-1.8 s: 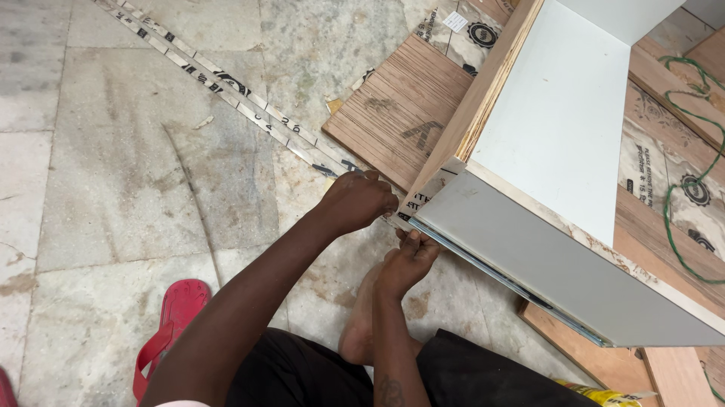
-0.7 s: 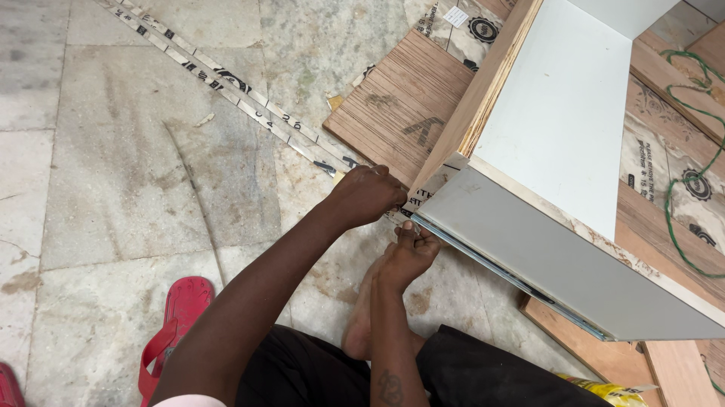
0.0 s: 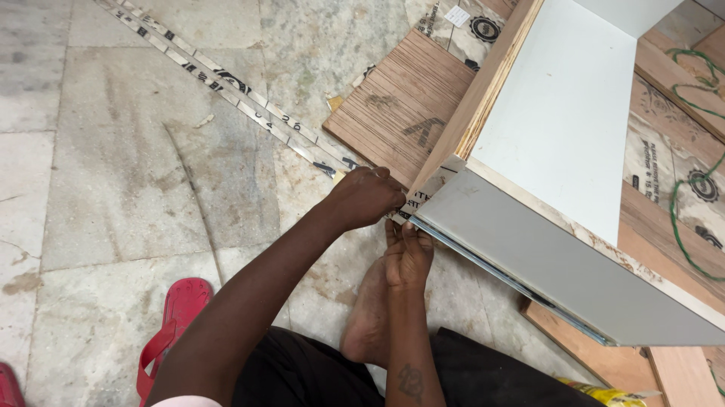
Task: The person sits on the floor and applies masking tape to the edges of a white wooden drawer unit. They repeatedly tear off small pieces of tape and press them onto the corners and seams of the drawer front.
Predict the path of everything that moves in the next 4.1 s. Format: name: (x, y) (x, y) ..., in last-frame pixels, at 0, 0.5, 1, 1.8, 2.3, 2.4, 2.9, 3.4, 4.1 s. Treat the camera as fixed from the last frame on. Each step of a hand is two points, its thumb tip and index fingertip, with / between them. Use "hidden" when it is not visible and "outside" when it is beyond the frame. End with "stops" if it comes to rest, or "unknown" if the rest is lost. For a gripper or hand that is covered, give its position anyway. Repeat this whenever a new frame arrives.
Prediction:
short strip of masking tape: (397, 218) (400, 219) (398, 220) (398, 218) (401, 218) (402, 218) (395, 212) (389, 202) (393, 201)
left hand: (388, 204)/(386, 207) (389, 206)/(389, 208) (389, 206)/(387, 209) (390, 206)/(388, 208) (392, 207)/(391, 209) (395, 209)/(397, 206) (383, 210)/(390, 204) (381, 212)/(389, 198) (375, 196)/(377, 198)
right hand: (408, 223)/(414, 212) (411, 222)/(412, 222) (415, 223)/(414, 219) (410, 224)/(408, 233) (403, 239)/(409, 238) (404, 239)/(411, 235) (391, 227)/(403, 206) (392, 208)/(400, 211) (388, 209)/(402, 193)

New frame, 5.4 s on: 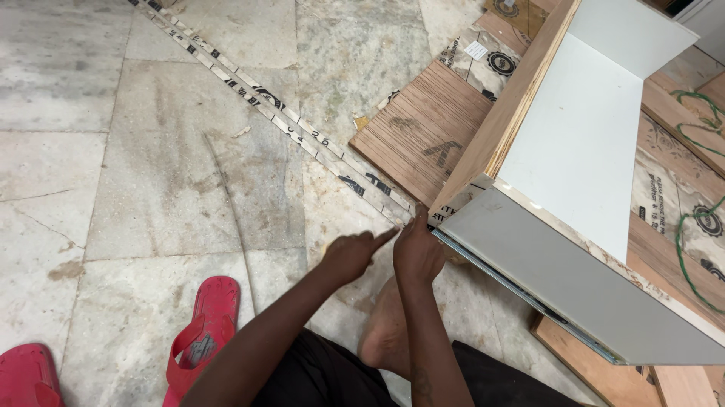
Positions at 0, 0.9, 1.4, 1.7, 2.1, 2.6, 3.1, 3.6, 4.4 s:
roll of masking tape: (333, 250) (354, 268) stops
short strip of masking tape: hidden (413, 212) (417, 224) (419, 223) (422, 225) (422, 226) (419, 232) hidden hidden
left hand: (369, 258)/(393, 233) (411, 214)/(415, 211) (416, 215)/(418, 213) (419, 215)/(421, 212) (422, 215)/(424, 216) (421, 215)/(423, 215) (422, 209)/(422, 205) (419, 240)/(416, 221) (420, 237)/(415, 219)
right hand: (410, 220)/(418, 205) (411, 236)/(420, 205) (474, 219)/(496, 197) (456, 223)/(533, 174) (452, 209)/(508, 178) (452, 209)/(509, 180) (451, 210)/(502, 180) (453, 205)/(502, 178) (426, 238)/(424, 241)

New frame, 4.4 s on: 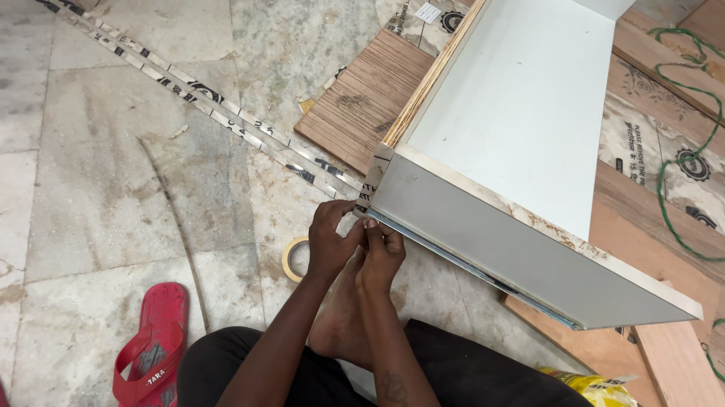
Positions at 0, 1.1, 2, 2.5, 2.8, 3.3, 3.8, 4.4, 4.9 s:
white wooden drawer: (518, 133) (512, 130) (515, 130) (518, 132) (519, 132) (517, 132) (519, 133) (524, 133) (553, 144)
left hand: (362, 221)/(354, 203) (363, 218)/(350, 206) (363, 216)/(349, 204) (365, 215)/(350, 200) (363, 213)/(350, 199) (366, 213)/(368, 200) (378, 220)/(375, 198) (381, 218)/(378, 208) (364, 215)/(350, 204)
right hand: (374, 222)/(372, 225) (373, 221)/(368, 219) (453, 180)/(475, 185) (460, 176)/(479, 186) (462, 176)/(479, 187) (460, 174)/(478, 189) (460, 174)/(478, 191) (461, 173)/(480, 191) (462, 176)/(482, 195)

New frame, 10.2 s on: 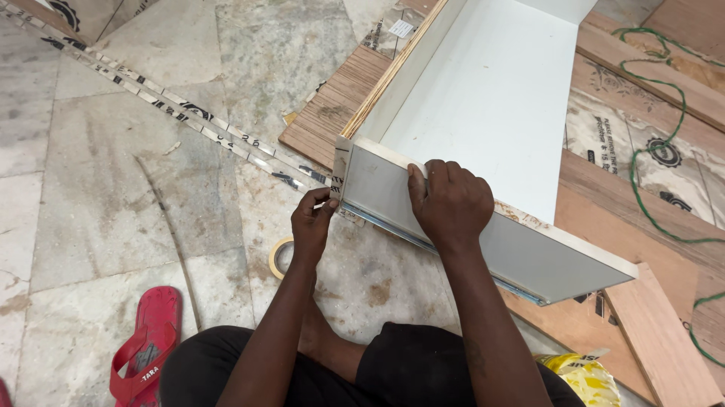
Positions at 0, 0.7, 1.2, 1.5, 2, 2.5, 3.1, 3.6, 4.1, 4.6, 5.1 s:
white wooden drawer: (478, 130) (488, 130) (493, 130) (496, 131) (498, 133) (497, 136) (460, 148) (454, 153) stops
roll of masking tape: (290, 259) (290, 259) (290, 259) (290, 259) (290, 259) (290, 259) (295, 262) (307, 274) (321, 289) (304, 311) (287, 382)
left hand: (335, 202)/(333, 193) (337, 195)/(331, 178) (344, 190)/(340, 178) (348, 185)/(344, 174) (347, 176)/(345, 163) (347, 166)/(345, 160) (292, 277)/(296, 271) (314, 306)/(307, 286) (265, 281)/(266, 276) (319, 333)/(330, 309) (288, 375)/(324, 359)
right hand: (413, 165)/(432, 179) (417, 167)/(435, 179) (417, 168)/(437, 182) (418, 169)/(438, 183) (419, 170)/(438, 185) (419, 172)/(437, 184) (417, 178)/(426, 155) (335, 285)/(336, 269) (320, 315)/(337, 298) (311, 341)/(326, 318) (326, 355)/(325, 346)

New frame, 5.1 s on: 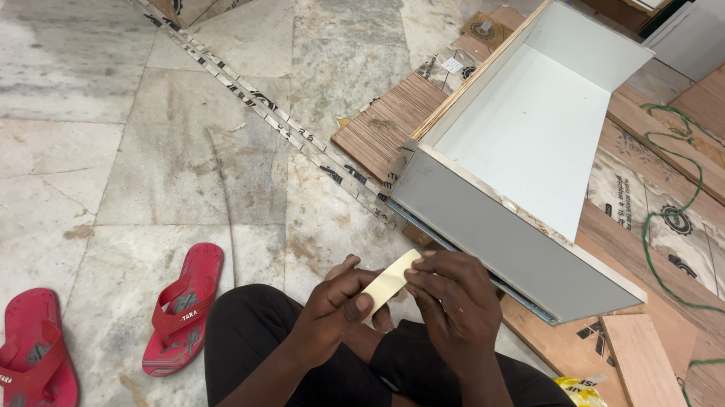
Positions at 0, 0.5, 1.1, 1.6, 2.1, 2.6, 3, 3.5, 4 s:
roll of masking tape: (389, 284) (370, 272) (375, 245) (359, 230) (358, 230) (361, 228) (356, 228) (314, 232) (342, 241)
short strip of masking tape: hidden hidden hidden (387, 249) (381, 247) (382, 245) (376, 246) (434, 236) (429, 240)
left hand: (369, 297)/(390, 298) (379, 305)/(370, 287) (394, 285)/(378, 266) (380, 252)/(368, 223) (365, 249)/(385, 220) (364, 246)/(384, 215) (359, 242)/(385, 212) (330, 239)/(337, 212) (339, 250)/(344, 234)
right hand: (404, 285)/(411, 271) (414, 272)/(427, 258) (397, 259)/(405, 250) (398, 248)/(404, 249) (393, 252)/(401, 255) (394, 249)/(402, 250) (388, 250)/(395, 252) (451, 231)/(451, 232) (442, 237)/(444, 238)

